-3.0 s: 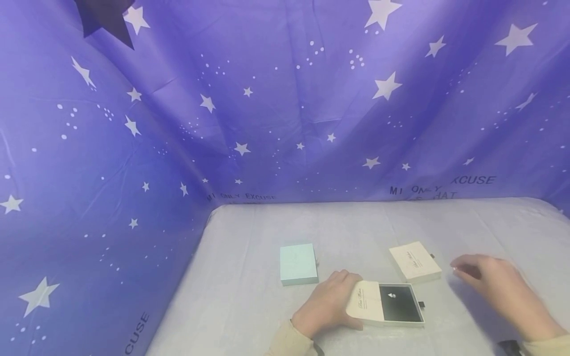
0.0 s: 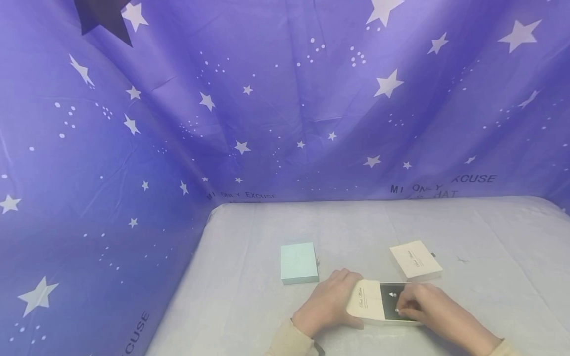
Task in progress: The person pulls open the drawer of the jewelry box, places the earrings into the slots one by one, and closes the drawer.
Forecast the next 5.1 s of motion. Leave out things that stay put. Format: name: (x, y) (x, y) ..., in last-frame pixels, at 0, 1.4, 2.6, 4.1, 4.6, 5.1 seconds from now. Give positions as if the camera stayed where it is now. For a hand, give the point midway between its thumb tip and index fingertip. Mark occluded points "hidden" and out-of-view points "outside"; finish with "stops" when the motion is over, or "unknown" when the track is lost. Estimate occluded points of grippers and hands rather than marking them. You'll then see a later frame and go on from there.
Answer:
right hand: (409, 317) (408, 316) (423, 293) (427, 303) (424, 301) (411, 307)

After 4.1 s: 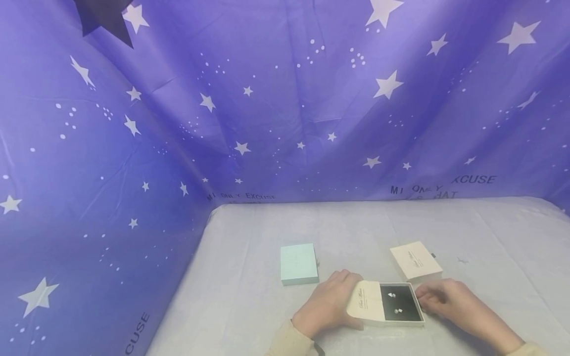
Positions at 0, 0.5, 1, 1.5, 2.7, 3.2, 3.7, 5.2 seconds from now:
cream jewelry box with drawer: (378, 302) (377, 302) (371, 302) (366, 302) (365, 301) (366, 290) (367, 274) (362, 272)
left hand: (370, 307) (370, 307) (370, 307) (370, 307) (370, 307) (371, 296) (372, 279) (356, 269)
right hand: (427, 304) (424, 302) (411, 307) (396, 304) (379, 304) (379, 292) (378, 275) (363, 263)

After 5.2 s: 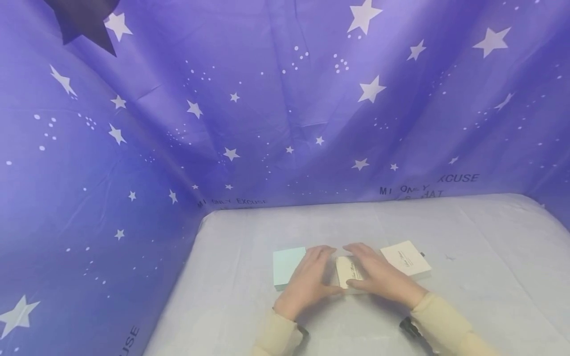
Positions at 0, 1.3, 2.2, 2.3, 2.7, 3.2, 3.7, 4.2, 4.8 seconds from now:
mint green jewelry box with drawer: (289, 267) (293, 266) (293, 267) (293, 267) (301, 270) (315, 275) (331, 291) (345, 308) (353, 307)
left hand: (347, 270) (304, 267) (305, 270) (306, 270) (311, 272) (326, 278) (342, 295) (355, 311) (361, 311)
right hand: (354, 264) (314, 271) (312, 270) (313, 270) (322, 274) (337, 280) (354, 296) (366, 312) (371, 312)

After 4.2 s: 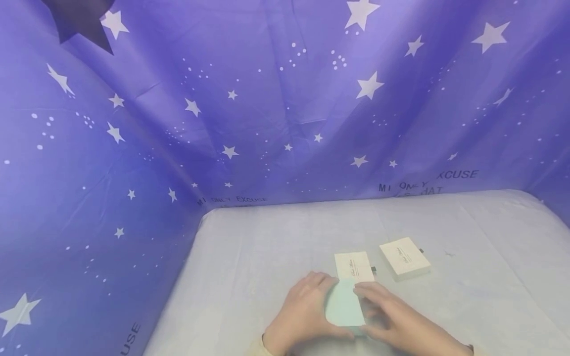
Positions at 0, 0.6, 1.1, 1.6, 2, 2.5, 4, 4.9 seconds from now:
mint green jewelry box with drawer: (344, 305) (352, 304) (353, 303) (353, 306) (353, 306) (352, 306) (363, 305) (365, 305)
right hand: (365, 309) (370, 308) (371, 308) (373, 302) (372, 302) (372, 303) (407, 304) (415, 294)

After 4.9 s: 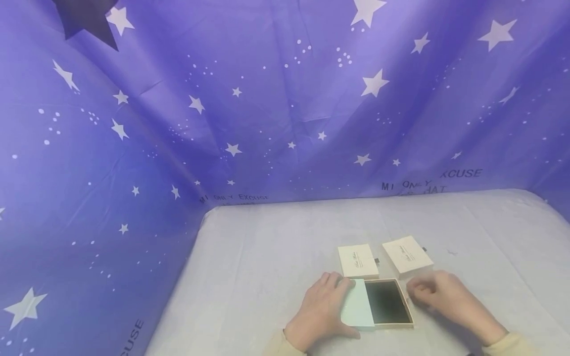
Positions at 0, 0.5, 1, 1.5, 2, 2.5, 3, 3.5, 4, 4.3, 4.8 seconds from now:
right hand: (418, 292) (431, 270) (451, 253) (453, 252) (452, 256) (455, 251) (456, 253) (461, 253) (467, 253) stops

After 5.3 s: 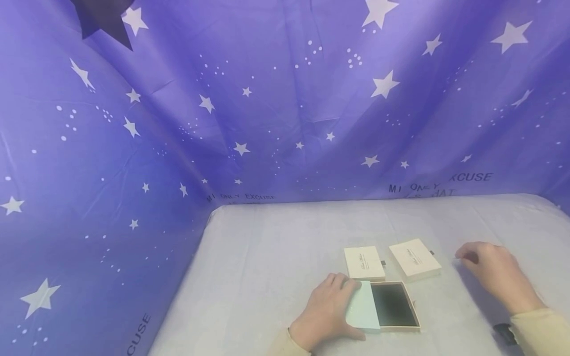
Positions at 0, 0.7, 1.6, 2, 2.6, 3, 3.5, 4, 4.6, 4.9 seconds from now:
silver star earring: (456, 258) (441, 265) (416, 283) (405, 291) (395, 301) (391, 304) (390, 304) (389, 302) (393, 302) (394, 301)
right hand: (468, 259) (453, 269) (426, 287) (414, 295) (406, 308) (403, 312) (400, 312) (397, 309) (397, 300) (405, 290)

